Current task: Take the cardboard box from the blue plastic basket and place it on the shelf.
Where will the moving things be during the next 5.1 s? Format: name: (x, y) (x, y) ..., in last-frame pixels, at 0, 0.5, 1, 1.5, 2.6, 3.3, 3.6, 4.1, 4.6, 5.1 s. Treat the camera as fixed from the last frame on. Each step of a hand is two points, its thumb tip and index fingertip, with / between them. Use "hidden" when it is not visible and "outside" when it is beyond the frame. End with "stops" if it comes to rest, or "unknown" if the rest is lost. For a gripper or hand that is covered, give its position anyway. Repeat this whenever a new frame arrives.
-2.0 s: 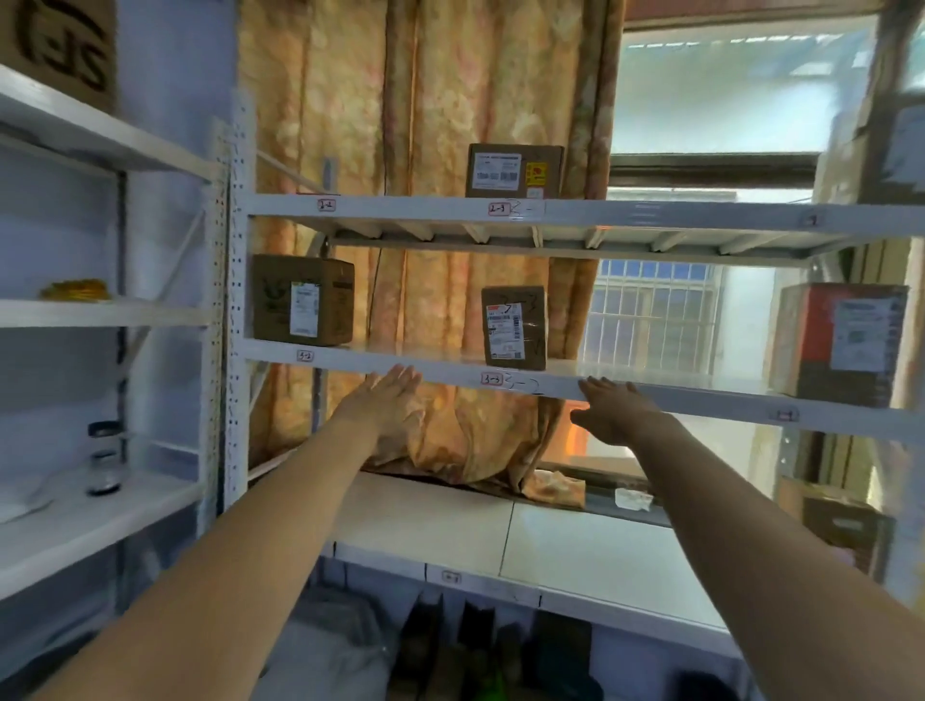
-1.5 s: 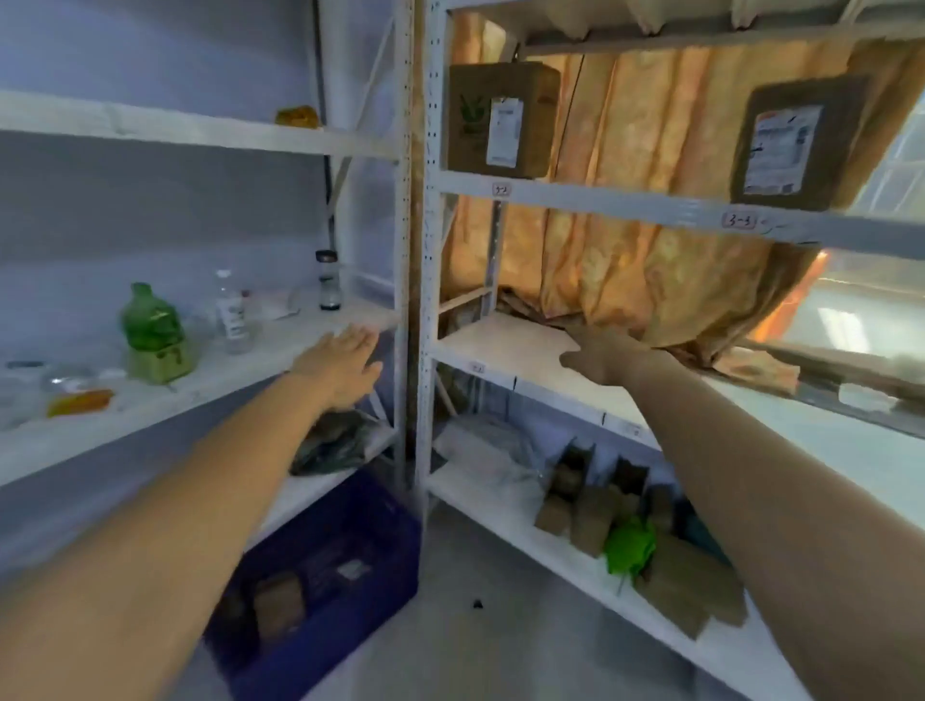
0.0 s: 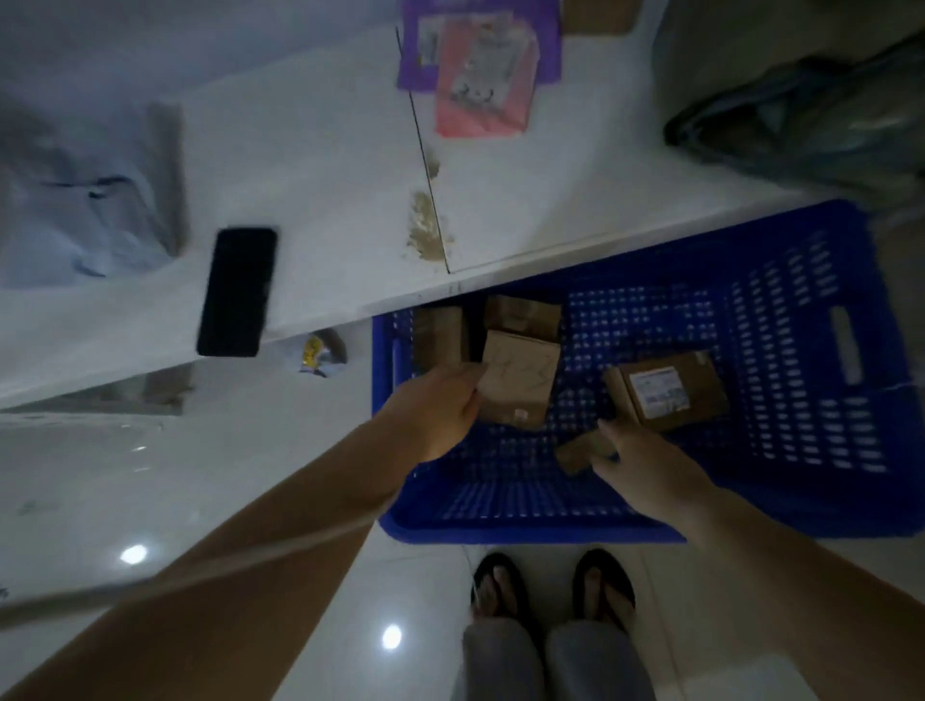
cardboard box marked 4-3: (517, 379) (519, 375) (532, 394) outside hidden hidden hidden hidden hidden hidden
left hand: (478, 391)/(481, 354) (516, 406)/(488, 391) (514, 412)/(496, 411) unknown
right hand: (589, 451)/(591, 432) (521, 411)/(543, 409) (566, 414)/(565, 413) unknown

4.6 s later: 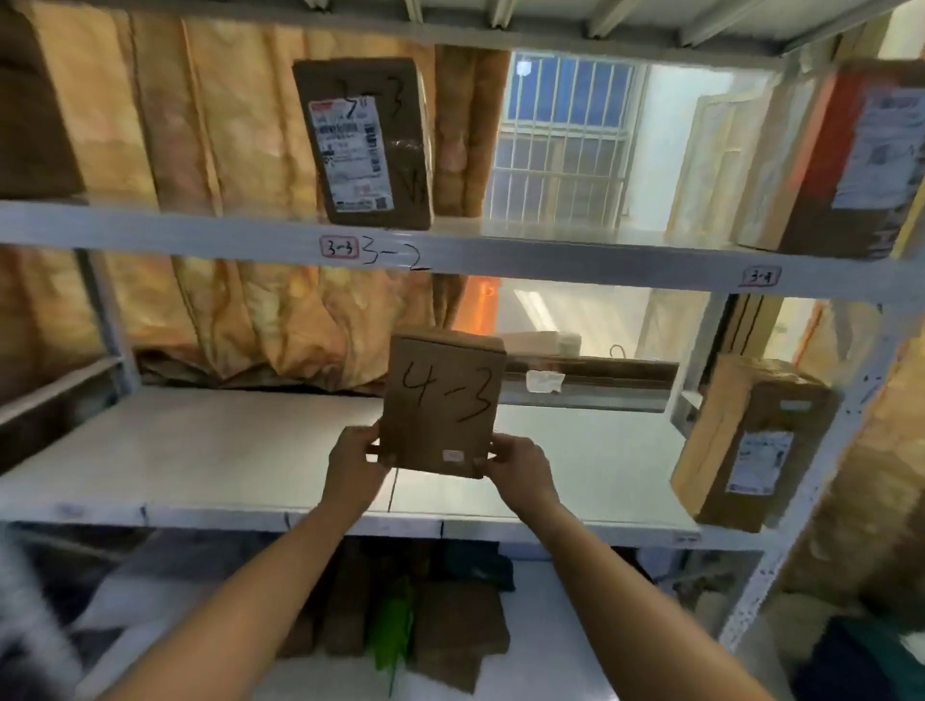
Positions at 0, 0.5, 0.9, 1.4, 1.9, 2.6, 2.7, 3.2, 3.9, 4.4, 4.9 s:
cardboard box marked 4-3: (441, 403) (353, 426) (336, 444) (336, 442) (317, 449) stops
left hand: (392, 460)/(386, 432) (307, 477)/(317, 450) (278, 499)/(294, 473) (280, 507)/(291, 479) (230, 489)/(225, 436) (265, 328)/(239, 260) (153, 359)/(130, 287) unknown
right hand: (474, 452)/(472, 436) (392, 473)/(381, 447) (370, 498)/(370, 470) (364, 508)/(372, 471) (429, 458)/(427, 412) (453, 292)/(433, 256) (420, 323)/(409, 291) outside outside outside outside

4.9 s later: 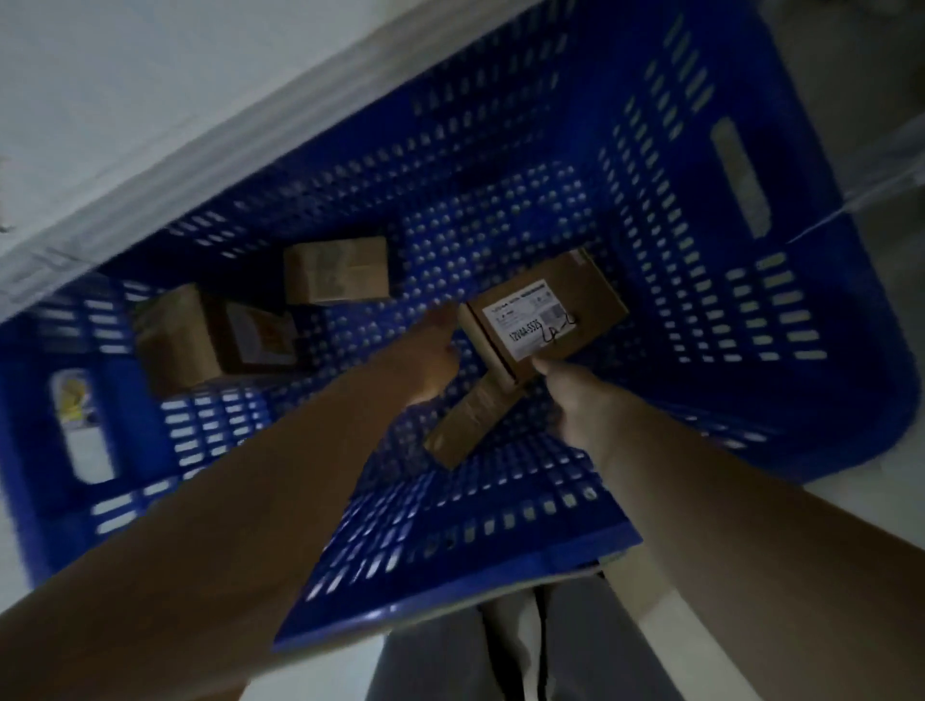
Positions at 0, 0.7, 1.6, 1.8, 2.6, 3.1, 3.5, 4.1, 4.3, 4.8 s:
flat cardboard box with white label marked 4-4: (545, 315) (534, 299) hidden hidden hidden hidden hidden hidden hidden hidden
left hand: (451, 344)/(446, 296) (479, 334)/(439, 311) unknown
right hand: (523, 349)/(540, 371) (636, 352)/(608, 308) unknown

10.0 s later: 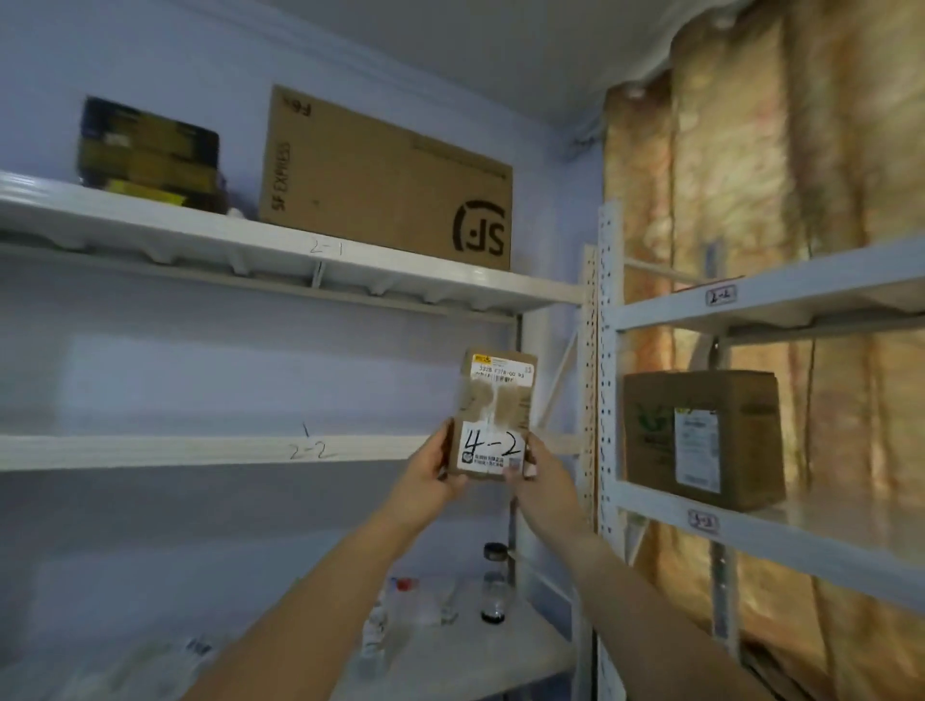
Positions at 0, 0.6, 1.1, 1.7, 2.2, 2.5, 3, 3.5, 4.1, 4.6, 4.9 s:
small taped cardboard box marked 4-2: (493, 415) (572, 433) (702, 448) (858, 508) outside outside outside outside outside stops
left hand: (460, 486)/(463, 423) (525, 523)/(518, 432) (652, 546)/(656, 460) (807, 628)/(777, 510) outside outside outside outside outside (557, 688)/(546, 678) (486, 618)/(460, 583)
right hand: (506, 460)/(505, 430) (612, 525)/(585, 453) (749, 562)/(722, 475) outside/(903, 555) outside outside outside outside outside outside (596, 621)/(584, 587)

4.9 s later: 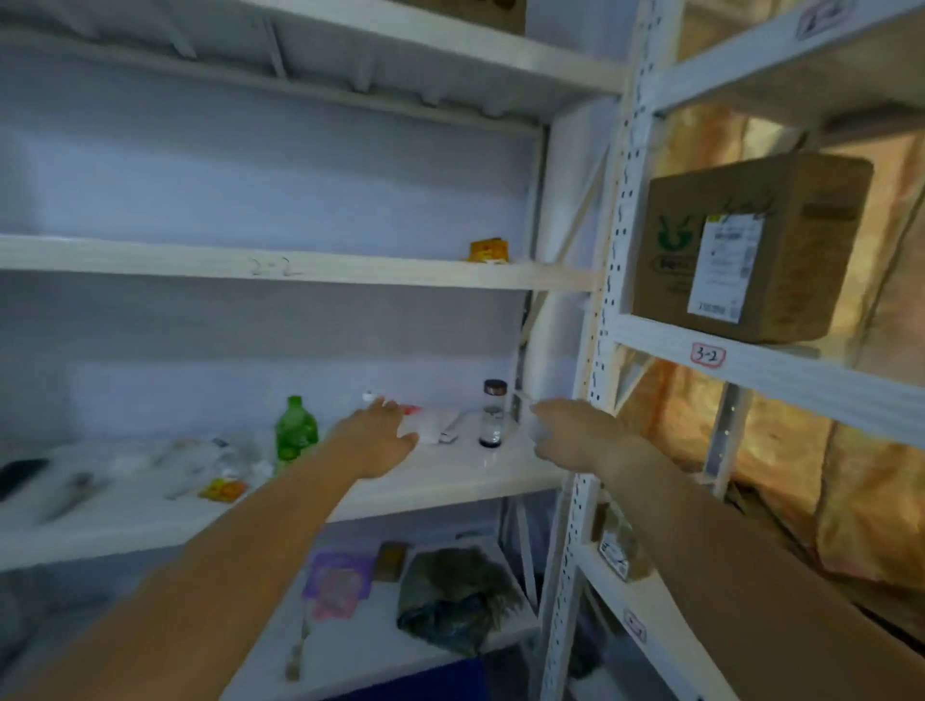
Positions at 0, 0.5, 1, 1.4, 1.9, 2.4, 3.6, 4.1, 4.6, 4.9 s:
cardboard box with yellow fragile stickers marked 4-1: hidden hidden outside outside outside outside (277, 680) (287, 518) (337, 228) (442, 79)
left hand: (418, 429)/(401, 397) (343, 340)/(322, 299) (216, 547)/(209, 503) outside outside outside outside (236, 569)/(219, 517) (249, 242)/(239, 230) (393, 141)/(394, 151)
right hand: (536, 440)/(535, 408) (440, 345)/(444, 305) (360, 536)/(375, 493) outside (340, 700)/(351, 698) outside outside/(306, 632) (328, 483)/(325, 520) (387, 225)/(418, 264) (395, 113)/(441, 112)

